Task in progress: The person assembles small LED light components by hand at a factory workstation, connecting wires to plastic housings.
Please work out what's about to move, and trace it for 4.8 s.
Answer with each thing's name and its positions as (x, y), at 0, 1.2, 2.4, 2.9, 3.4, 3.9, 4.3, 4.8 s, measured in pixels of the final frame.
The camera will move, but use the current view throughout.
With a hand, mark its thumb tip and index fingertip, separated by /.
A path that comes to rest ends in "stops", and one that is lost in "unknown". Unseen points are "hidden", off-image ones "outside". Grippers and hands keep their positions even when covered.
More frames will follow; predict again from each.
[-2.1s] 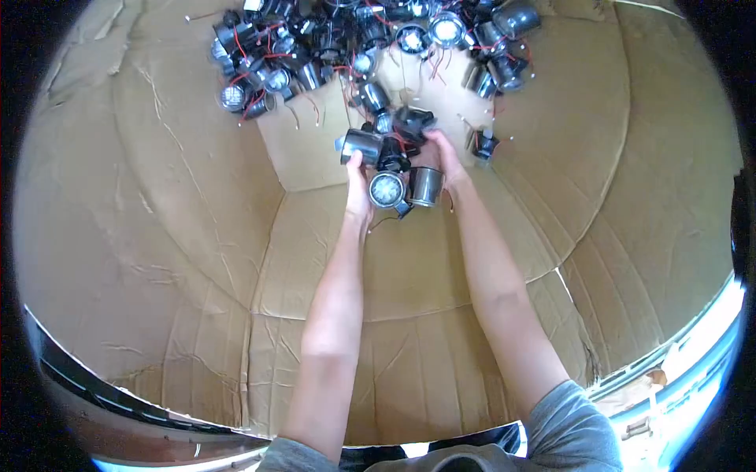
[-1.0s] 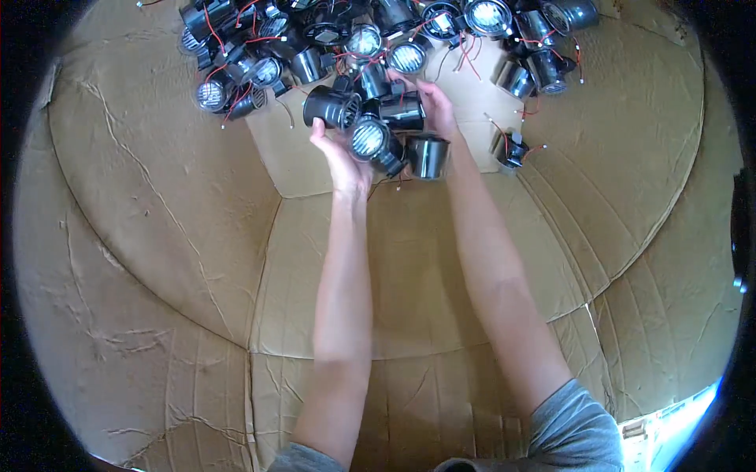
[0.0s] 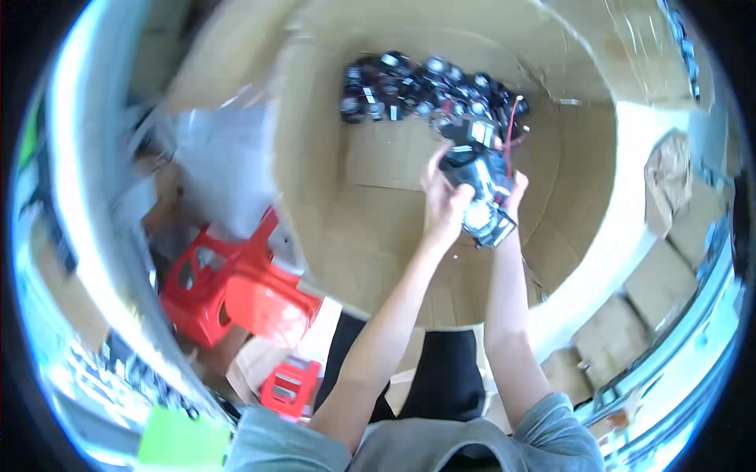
bunch of black LED lamp housings: (477, 183) (144, 382) (144, 367) (145, 368) (145, 368) hidden hidden hidden
black LED lamp housing with red wire: hidden (189, 385) (189, 385) (189, 385) (186, 396) (126, 403) (113, 381) (107, 372)
left hand: (464, 189)/(452, 157) (148, 382)/(143, 366) (161, 366)/(161, 365) (170, 386)/(157, 387) (185, 390)/(176, 393) (127, 397)/(115, 403) (109, 375)/(102, 380) (104, 367)/(98, 372)
right hand: (512, 165)/(488, 158) (119, 356)/(121, 346) (129, 351)/(126, 343) (118, 323)/(118, 310) (114, 354)/(108, 350) (116, 402)/(111, 394) (101, 376)/(100, 372) (103, 376)/(97, 369)

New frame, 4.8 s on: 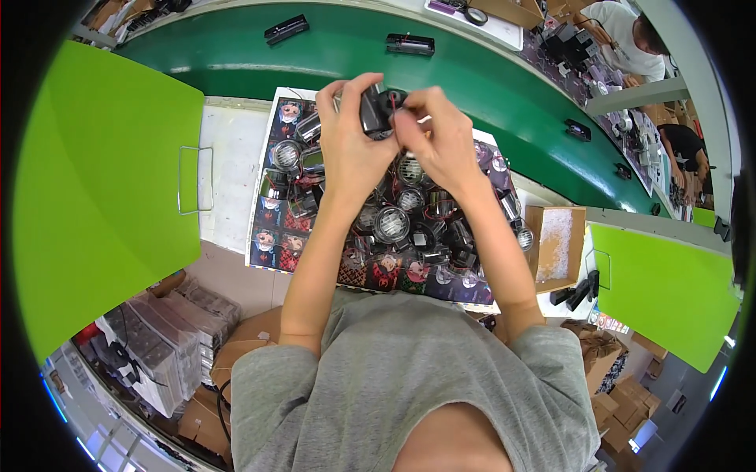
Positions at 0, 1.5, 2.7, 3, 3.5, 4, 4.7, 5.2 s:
black LED lamp housing with red wire: (373, 111) (396, 134) (379, 125) (400, 147) (411, 171) (418, 179) (437, 182) (428, 177)
left hand: (399, 123)/(378, 78) (424, 145)/(412, 106) (391, 125)/(376, 89) (399, 137)/(397, 104) (432, 170)/(428, 137) (432, 202)/(429, 161) (449, 205)/(446, 164) (440, 208)/(439, 150)
right hand: (392, 117)/(412, 108) (426, 137)/(441, 139) (447, 154)/(448, 140) (490, 130)/(482, 122) (486, 134)/(467, 118) (444, 173)/(442, 175) (462, 162)/(463, 172) (458, 183)/(451, 175)

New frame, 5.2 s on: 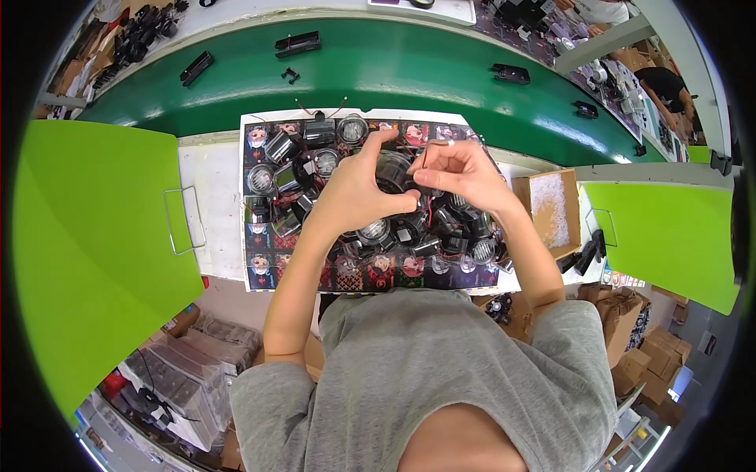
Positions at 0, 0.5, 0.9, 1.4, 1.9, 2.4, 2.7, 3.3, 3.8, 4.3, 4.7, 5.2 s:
black LED lamp housing with red wire: (393, 172) (393, 174) (385, 187) (368, 192) (398, 190) (440, 196) (500, 184) (591, 86) (584, 76) hidden hidden hidden
left hand: (410, 202)/(400, 143) (404, 199)/(392, 147) (399, 201)/(397, 151) (384, 203)/(386, 153) (408, 180)/(404, 160) (444, 177)/(440, 169) (492, 165)/(478, 156) (473, 283)/(480, 237) (460, 312)/(472, 273) (400, 300)/(401, 297) (383, 280)/(384, 272) (379, 300)/(378, 291)
right hand: (421, 173)/(414, 166) (469, 154)/(470, 148) (451, 165)/(451, 157) (473, 174)/(480, 155) (549, 150)/(537, 153) (560, 196)/(556, 177) (503, 181)/(512, 158) (598, 82)/(593, 86) (586, 78)/(584, 80) (527, 204)/(530, 192) (547, 211)/(547, 207) (526, 154)/(524, 149)

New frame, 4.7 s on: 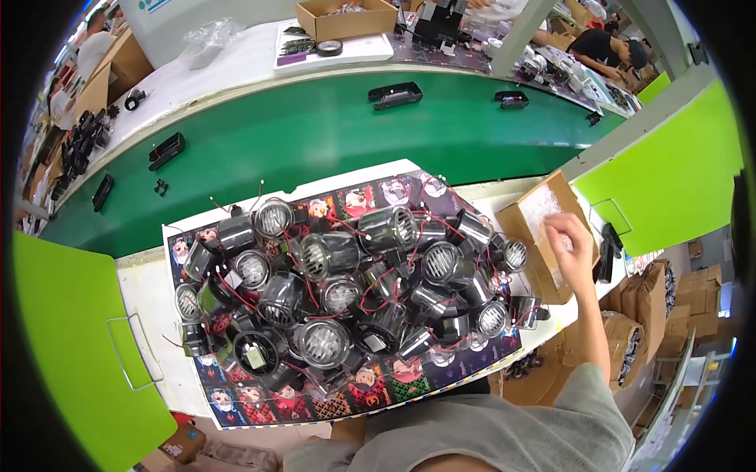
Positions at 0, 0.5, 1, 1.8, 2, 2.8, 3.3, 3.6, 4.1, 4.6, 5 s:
black LED lamp housing with red wire: (387, 229) (387, 229) (387, 229) (379, 212) (377, 214) (454, 258) (464, 262) (464, 261) (459, 267) (458, 261) (459, 256)
small clear plastic sleeve: hidden hidden hidden hidden hidden (530, 212) (527, 228) (525, 225) (521, 221) (524, 223) (526, 225)
left hand: (384, 382)/(383, 372) (384, 407)/(381, 395) (361, 446)/(361, 430) (415, 217)/(408, 192) (418, 203)/(415, 192) (506, 214)/(502, 220) (516, 221)/(511, 226) (518, 225)/(514, 228) (522, 226)/(518, 225) (473, 263)/(470, 244) (456, 268)/(456, 235)
right hand: (551, 230)/(549, 225) (499, 174)/(495, 168) (536, 224)/(535, 220) (551, 223)/(548, 214) (544, 223)/(541, 211) (538, 220)/(531, 207) (534, 233)/(531, 220) (529, 233)/(531, 211) (526, 226)/(528, 219) (536, 222)/(542, 219) (546, 215)/(537, 212)

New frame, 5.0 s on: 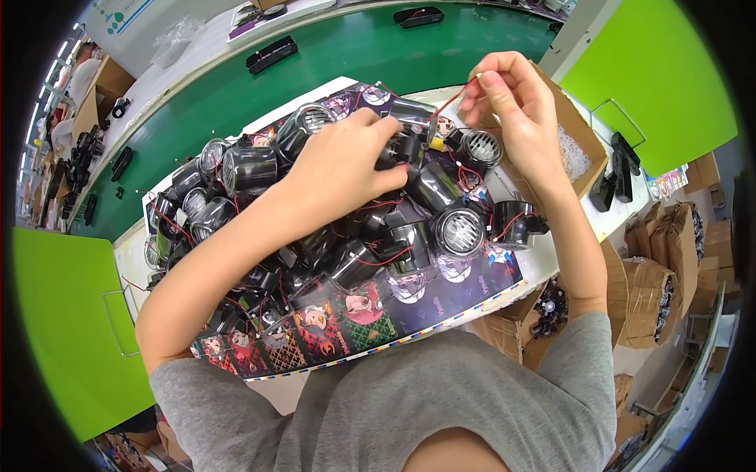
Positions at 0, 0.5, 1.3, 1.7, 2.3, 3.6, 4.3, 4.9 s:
black LED lamp housing with red wire: (392, 151) (440, 144) (412, 150) (410, 139) (404, 151) (394, 160) (391, 172) (388, 179)
small clear plastic sleeve: (444, 75) (433, 65) (436, 92) (447, 97) (444, 104) hidden hidden hidden
left hand: (398, 171)/(392, 133) (404, 77)/(447, 86) (426, 90)/(431, 89) (428, 89)/(426, 76) (435, 108)/(448, 85) (420, 128)/(447, 97) (418, 137)/(429, 108) (404, 150)/(418, 121)
right hand: (483, 69)/(473, 72) outside (448, 107)/(441, 88) (448, 110)/(456, 86) (444, 109)/(458, 92) (445, 137)/(460, 129) (431, 134)/(455, 132) (429, 147)/(450, 144)

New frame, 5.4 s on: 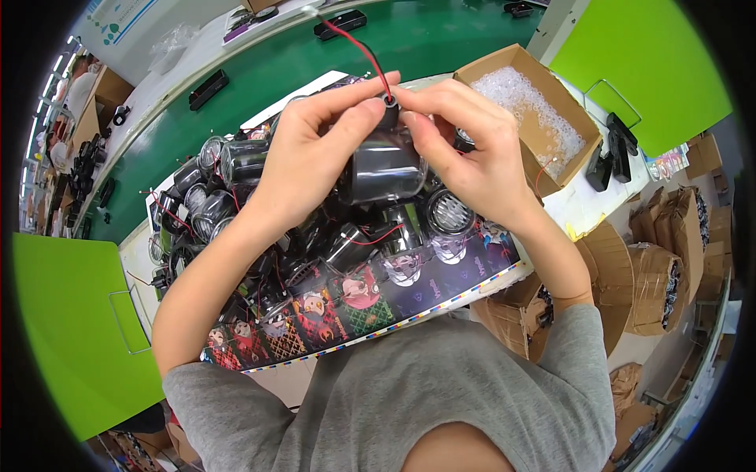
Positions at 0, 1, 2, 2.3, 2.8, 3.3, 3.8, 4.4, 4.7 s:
black LED lamp housing with red wire: (384, 163) (399, 161) (393, 169) (393, 171) (397, 170) (396, 173) (397, 174) (395, 162) (405, 167)
small clear plastic sleeve: hidden hidden (482, 97) (458, 91) (462, 116) (467, 107) (461, 108) (439, 82) hidden
left hand: (378, 100)/(394, 81) (410, 145)/(415, 105) (421, 129)/(433, 123) (442, 109)/(450, 102) (438, 124)/(443, 121) (449, 118)/(457, 116) (449, 117)/(450, 121) (434, 91)/(440, 94) (428, 130)/(436, 124)
right hand: (413, 123)/(403, 101) (496, 85)/(491, 77) (491, 102)/(486, 88) (473, 98)/(467, 84) (470, 125)/(469, 103) (475, 115)/(478, 80) (468, 116)/(468, 79) (454, 85)/(460, 76) (440, 69)/(445, 62)

